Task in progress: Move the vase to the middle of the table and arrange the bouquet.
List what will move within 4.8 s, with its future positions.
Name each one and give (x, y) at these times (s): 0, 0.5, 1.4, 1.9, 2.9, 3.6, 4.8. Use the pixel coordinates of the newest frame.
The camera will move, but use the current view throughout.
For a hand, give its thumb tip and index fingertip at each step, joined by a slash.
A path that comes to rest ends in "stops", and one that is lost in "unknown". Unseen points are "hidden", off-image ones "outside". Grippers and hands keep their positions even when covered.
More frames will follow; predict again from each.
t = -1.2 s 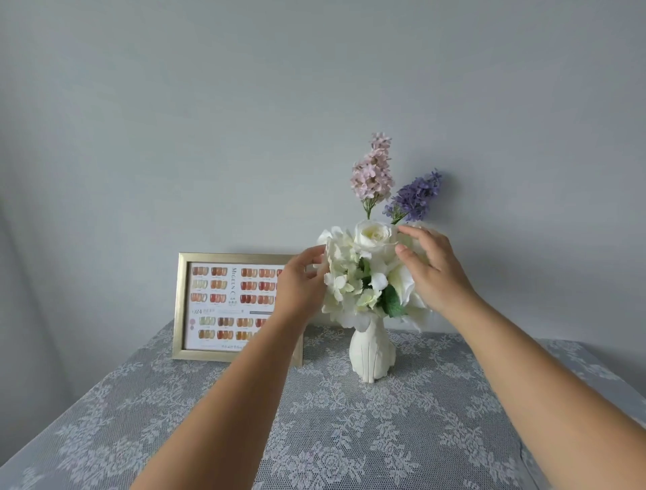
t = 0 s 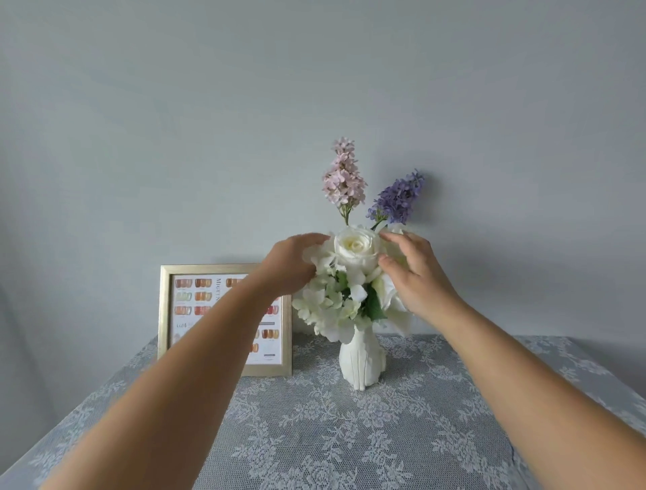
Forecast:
white rose and hydrangea bouquet: (353, 281) (356, 280) (370, 264) stops
pink lilac stem: (344, 180) (344, 180) (350, 175) (349, 177) (347, 184) (357, 186) (359, 184)
purple lilac stem: (397, 199) (397, 199) (397, 198) (395, 190) (381, 194) (389, 196) (397, 196)
left hand: (306, 267)/(328, 239) (318, 252)/(332, 243) (358, 224)/(349, 225) (353, 226)/(357, 223) (344, 246)/(354, 250) (347, 245)/(358, 247) (351, 236)/(353, 241)
right hand: (379, 254)/(377, 232) (385, 250)/(383, 229) (388, 234)/(386, 240) (378, 230)/(373, 230) (383, 232)/(385, 231) (398, 235)/(397, 236) (398, 237)/(397, 235)

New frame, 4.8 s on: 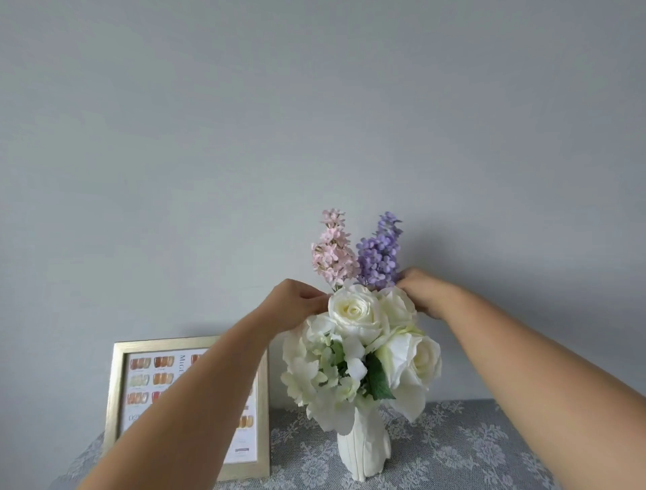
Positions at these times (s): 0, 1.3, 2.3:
white ceramic vase: (364, 447) (362, 457) (347, 427)
white rose and hydrangea bouquet: (359, 354) (365, 347) (350, 332)
left hand: (332, 301)/(333, 309) (324, 418)/(335, 413) (341, 421)/(330, 397)
right hand: (384, 298)/(382, 296) (388, 404)/(376, 411) (360, 425)/(360, 389)

